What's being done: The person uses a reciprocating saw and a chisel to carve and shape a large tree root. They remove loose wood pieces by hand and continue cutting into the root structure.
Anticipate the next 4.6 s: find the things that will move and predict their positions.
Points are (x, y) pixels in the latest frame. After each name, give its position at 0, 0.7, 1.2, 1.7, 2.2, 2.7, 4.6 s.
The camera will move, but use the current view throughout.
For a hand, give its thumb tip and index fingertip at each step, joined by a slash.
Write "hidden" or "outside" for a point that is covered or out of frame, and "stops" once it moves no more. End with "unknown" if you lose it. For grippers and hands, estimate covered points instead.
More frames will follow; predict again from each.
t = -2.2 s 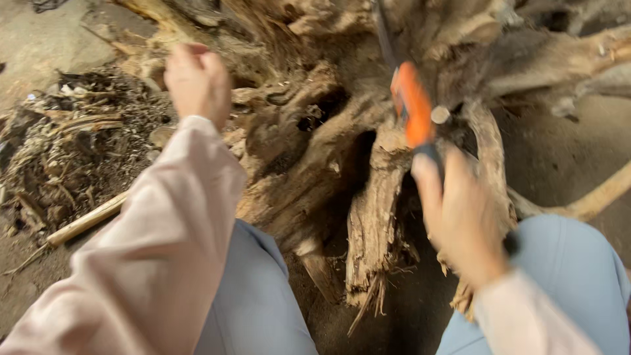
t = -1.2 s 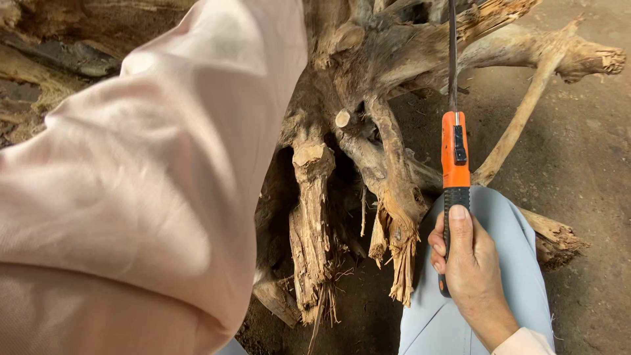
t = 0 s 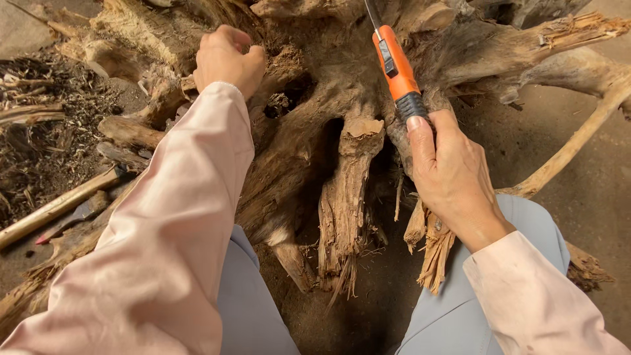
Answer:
orange and black hand saw: (394, 62) (419, 75) (415, 69) (405, 36) (396, 13) (405, 0) (484, 74)
left hand: (251, 54)/(243, 47) (264, 75)/(250, 72) (264, 69)/(255, 72) (254, 64)/(252, 69) (259, 67)/(256, 68) (200, 57)/(203, 53) (89, 224)/(77, 225)
right hand: (415, 123)/(424, 134) (444, 130)/(449, 149) (437, 113)/(448, 133) (424, 84)/(437, 110) (418, 63)/(431, 88) (423, 39)/(435, 73) (488, 86)/(490, 116)

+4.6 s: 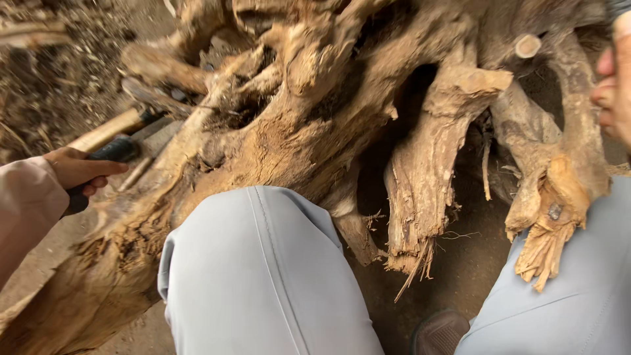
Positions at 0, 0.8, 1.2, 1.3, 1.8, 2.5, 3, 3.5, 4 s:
orange and black hand saw: (621, 12) (557, 35) outside (547, 18) (374, 27) outside outside stops
black-handled machete: (126, 148) outside (123, 39) (116, 53) (77, 50) (128, 44) (138, 36) outside outside
left hand: (112, 168)/(100, 168) outside (181, 130)/(166, 137) (179, 143)/(169, 152) (178, 121)/(164, 137) (218, 111)/(198, 124) (230, 104)/(211, 124) (502, 102)/(424, 15) (348, 43)/(330, 7)
right hand: (618, 30)/(601, 71) (563, 84)/(568, 107) (548, 87)/(557, 111) (545, 126)/(554, 142) (421, 100)/(442, 70) outside/(434, 3) (356, 12)/outside (439, 50)/(402, 58) outside

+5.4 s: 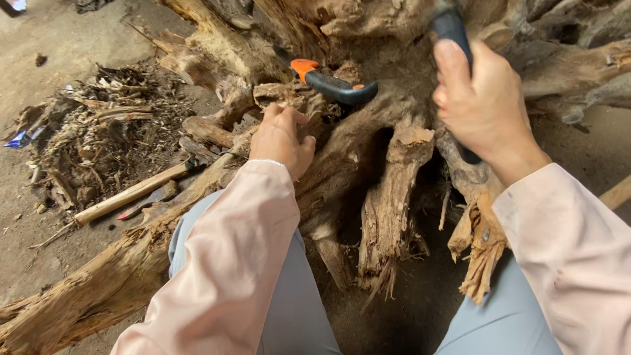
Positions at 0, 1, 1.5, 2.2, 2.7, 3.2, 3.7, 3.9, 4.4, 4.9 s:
black-handled machete: (446, 18) (413, 13) outside (410, 9) (426, 26) (479, 29) (466, 37) (455, 25) (466, 34) (431, 5)
right hand: (439, 40)/(443, 70) (423, 42)/(438, 34) (409, 56)/(415, 33) (423, 42)/(430, 29) (427, 49)/(430, 74) (475, 45)/(476, 76) (448, 36)/(460, 62) (456, 40)/(457, 75) (458, 27)/(460, 72) (430, 21)/(443, 24)

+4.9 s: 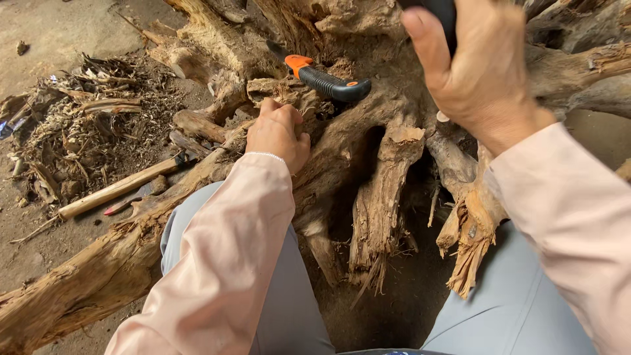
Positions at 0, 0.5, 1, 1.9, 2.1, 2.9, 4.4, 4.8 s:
black-handled machete: (424, 5) (421, 7) (436, 34) outside outside (453, 35) (445, 12) (452, 6)
left hand: (301, 139)/(296, 126) (293, 137)/(291, 125) stops
right hand: (422, 21)/(435, 25) (425, 24)/(421, 66) (435, 42)/(426, 80) (400, 29)/(401, 61) (408, 20)/(415, 19) (431, 44)/(451, 55) (444, 17)/(447, 59) (446, 16)/(451, 47)

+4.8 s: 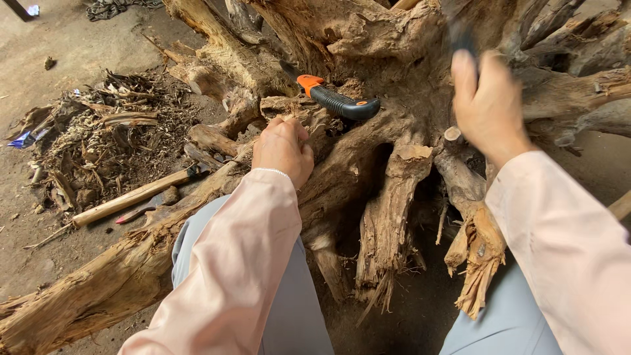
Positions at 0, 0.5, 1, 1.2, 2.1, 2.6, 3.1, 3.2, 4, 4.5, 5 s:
black-handled machete: (459, 32) (352, 22) (407, 41) (366, 29) (462, 57) (457, 45) (350, 15) (387, 29) (458, 66) (447, 20) (425, 7)
right hand: (453, 40)/(459, 69) (389, 73)/(417, 66) (412, 65)/(431, 78) (398, 76)/(420, 64) (457, 60)/(465, 101) (452, 55)/(451, 85) (406, 64)/(422, 66) (419, 64)/(435, 63) (449, 61)/(462, 99) (451, 49)/(455, 68) (442, 44)/(447, 54)

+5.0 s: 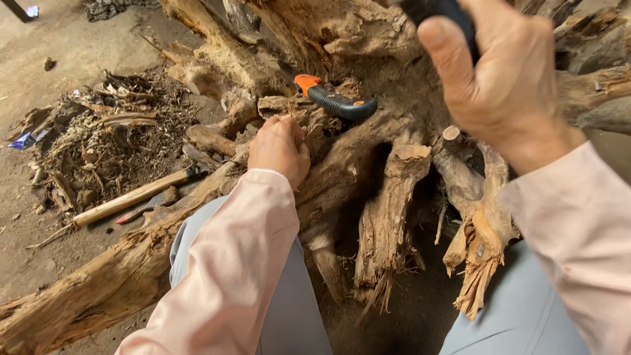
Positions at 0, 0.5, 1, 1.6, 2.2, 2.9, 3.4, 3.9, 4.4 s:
black-handled machete: (422, 6) (436, 24) (457, 59) (464, 60) (464, 61) (461, 62) (436, 34) (384, 3) (439, 20)
right hand: (439, 44)/(445, 53) (446, 44)/(464, 63) (453, 65)/(467, 105) (462, 64)/(481, 102) (450, 57)/(467, 98) (458, 71)/(472, 109) (441, 53)/(454, 77) (417, 46)/(423, 43) (452, 37)/(455, 84)

